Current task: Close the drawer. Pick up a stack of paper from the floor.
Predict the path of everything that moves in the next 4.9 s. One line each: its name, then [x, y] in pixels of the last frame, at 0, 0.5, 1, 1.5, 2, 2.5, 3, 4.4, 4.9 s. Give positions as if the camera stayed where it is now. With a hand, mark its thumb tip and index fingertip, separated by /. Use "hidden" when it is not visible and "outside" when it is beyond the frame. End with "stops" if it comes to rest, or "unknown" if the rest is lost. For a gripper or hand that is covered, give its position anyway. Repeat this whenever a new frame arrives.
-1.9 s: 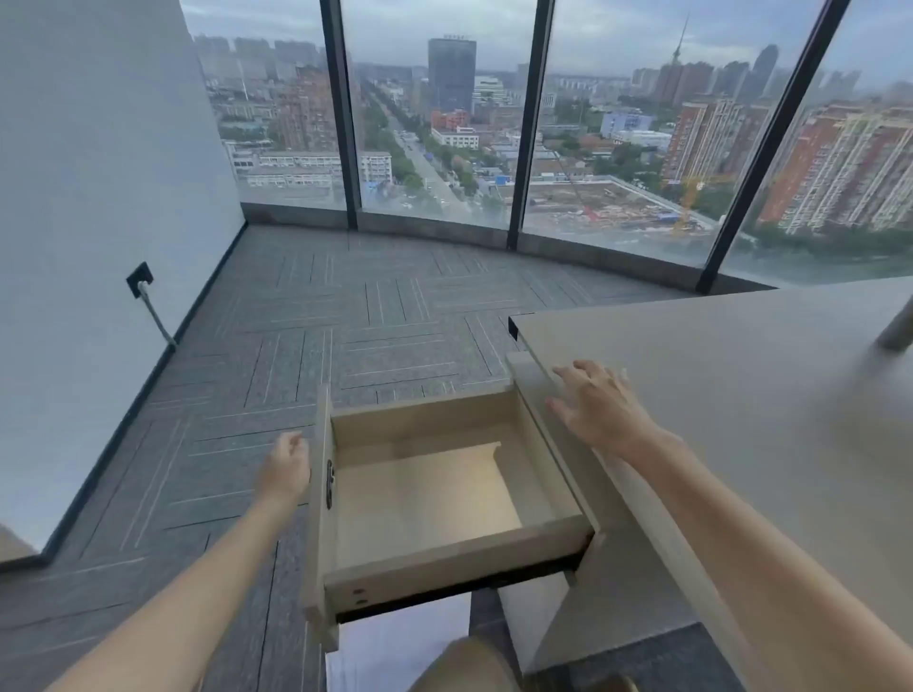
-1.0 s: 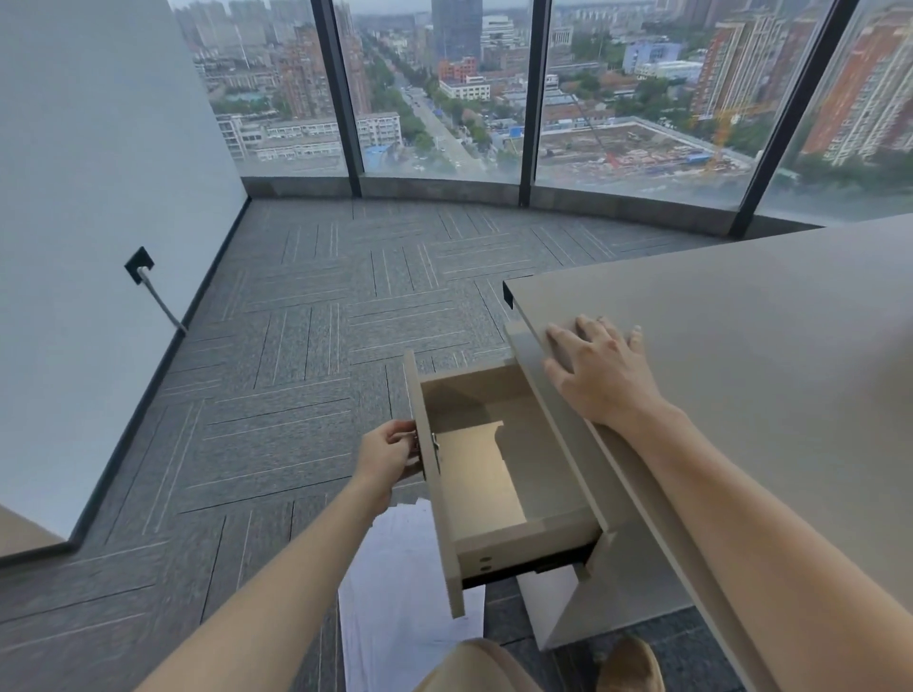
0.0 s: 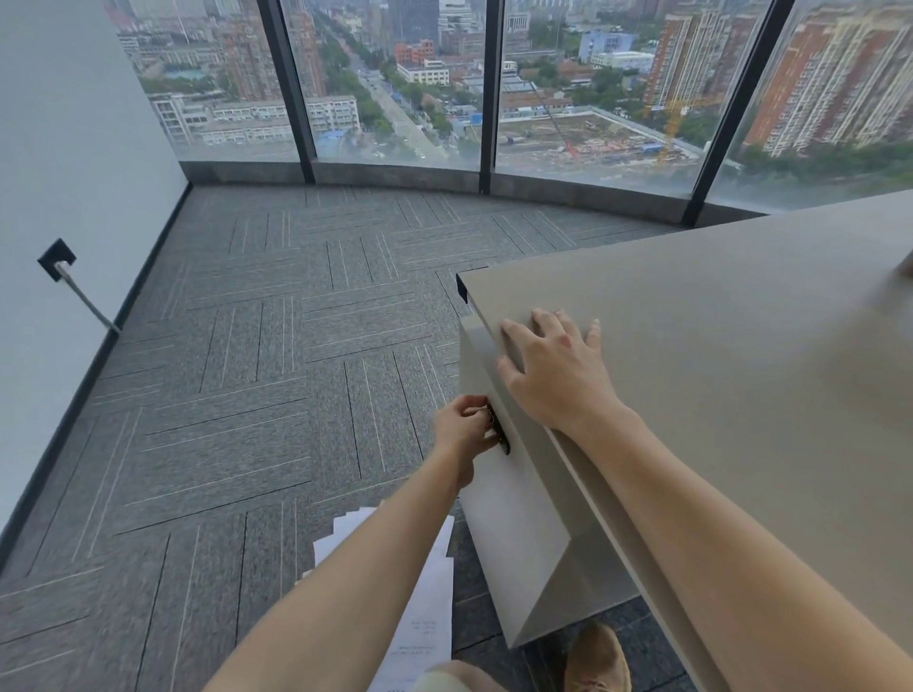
stack of white printed paper: [417, 614] [417, 614] [417, 614] [417, 614] [417, 614] [417, 614] [417, 614] [380, 600] [377, 601]
left hand: [488, 418]/[494, 408] [489, 411]/[490, 420] [479, 411]/[490, 429] [404, 418]/[392, 421] [195, 575]/[207, 549] [140, 623]/[142, 600] [269, 583]/[265, 575] [331, 604]/[324, 599] [340, 599]/[322, 590]
right hand: [503, 355]/[505, 321] [503, 355]/[505, 319] [503, 356]/[507, 320] [472, 411]/[485, 383] [344, 601]/[375, 509] [288, 584]/[315, 521] [360, 556]/[373, 533] [419, 584]/[431, 575] [413, 585]/[420, 568]

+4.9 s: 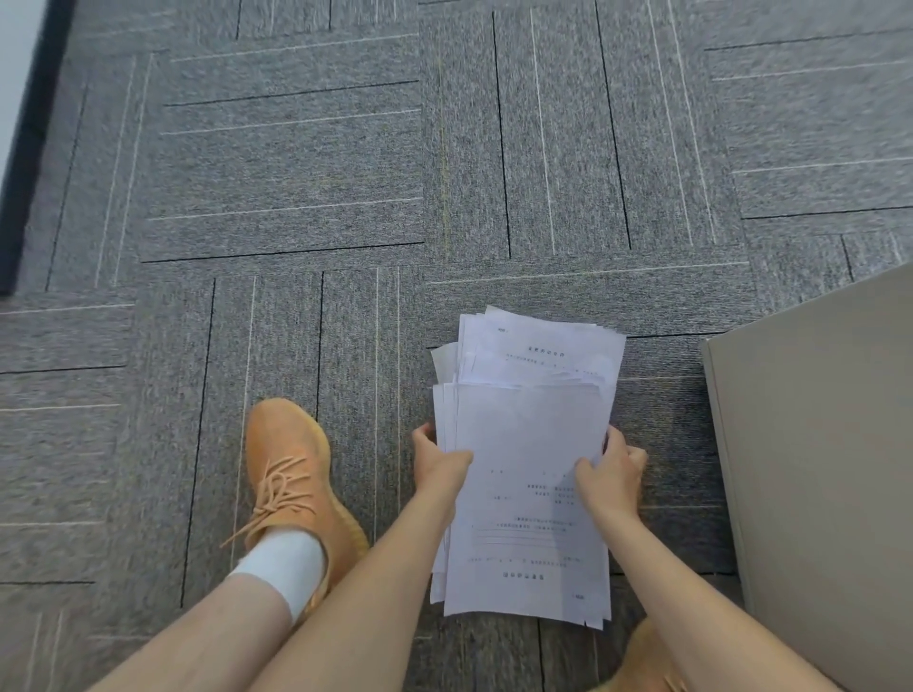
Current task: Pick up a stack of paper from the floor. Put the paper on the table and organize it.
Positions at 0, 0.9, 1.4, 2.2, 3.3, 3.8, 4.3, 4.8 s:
stack of white printed paper: [525, 468] [511, 469] [496, 444] hidden hidden hidden hidden hidden
left hand: [469, 456]/[438, 429] [451, 466]/[449, 427] [421, 436]/[425, 413] unknown
right hand: [588, 463]/[599, 435] [576, 456]/[571, 426] [570, 427]/[560, 416] unknown

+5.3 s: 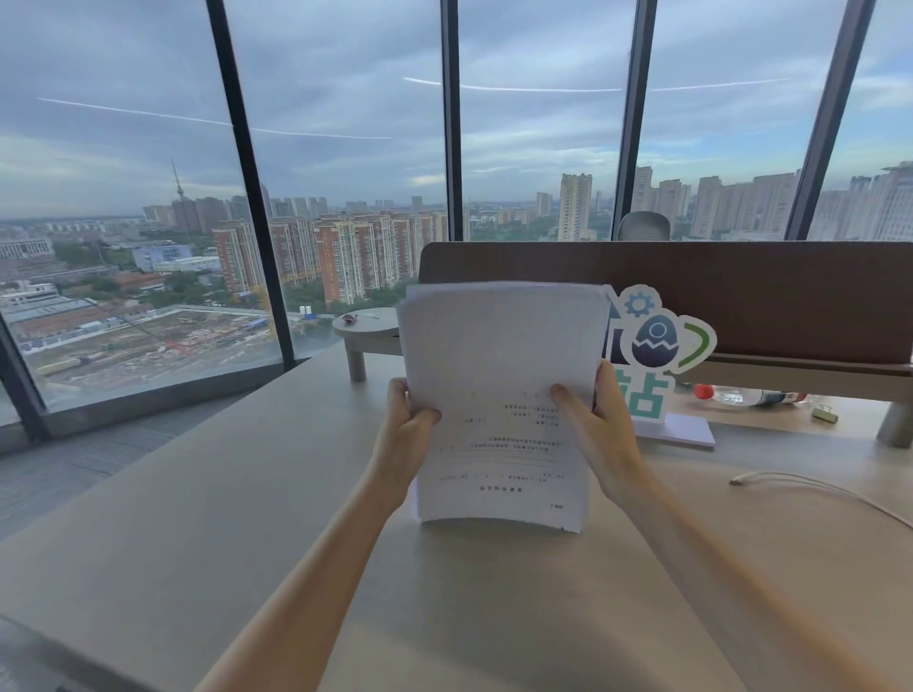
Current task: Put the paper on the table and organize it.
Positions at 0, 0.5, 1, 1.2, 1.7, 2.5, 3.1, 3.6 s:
stack of white printed paper: [502, 404] [505, 394] [507, 401] [503, 399] [449, 424] [352, 456] [338, 427] [333, 425]
left hand: [430, 423]/[428, 397] [435, 442]/[447, 400] [445, 453]/[456, 420] [444, 451]/[454, 426] [371, 456]/[388, 445] [288, 459]/[300, 450] [278, 421]/[290, 416] [282, 415]/[290, 412]
right hand: [555, 388]/[565, 371] [562, 406]/[560, 381] [560, 439]/[559, 412] [558, 441]/[559, 414] [517, 443]/[497, 411] [407, 446]/[394, 444] [382, 430]/[384, 417] [377, 415]/[376, 418]

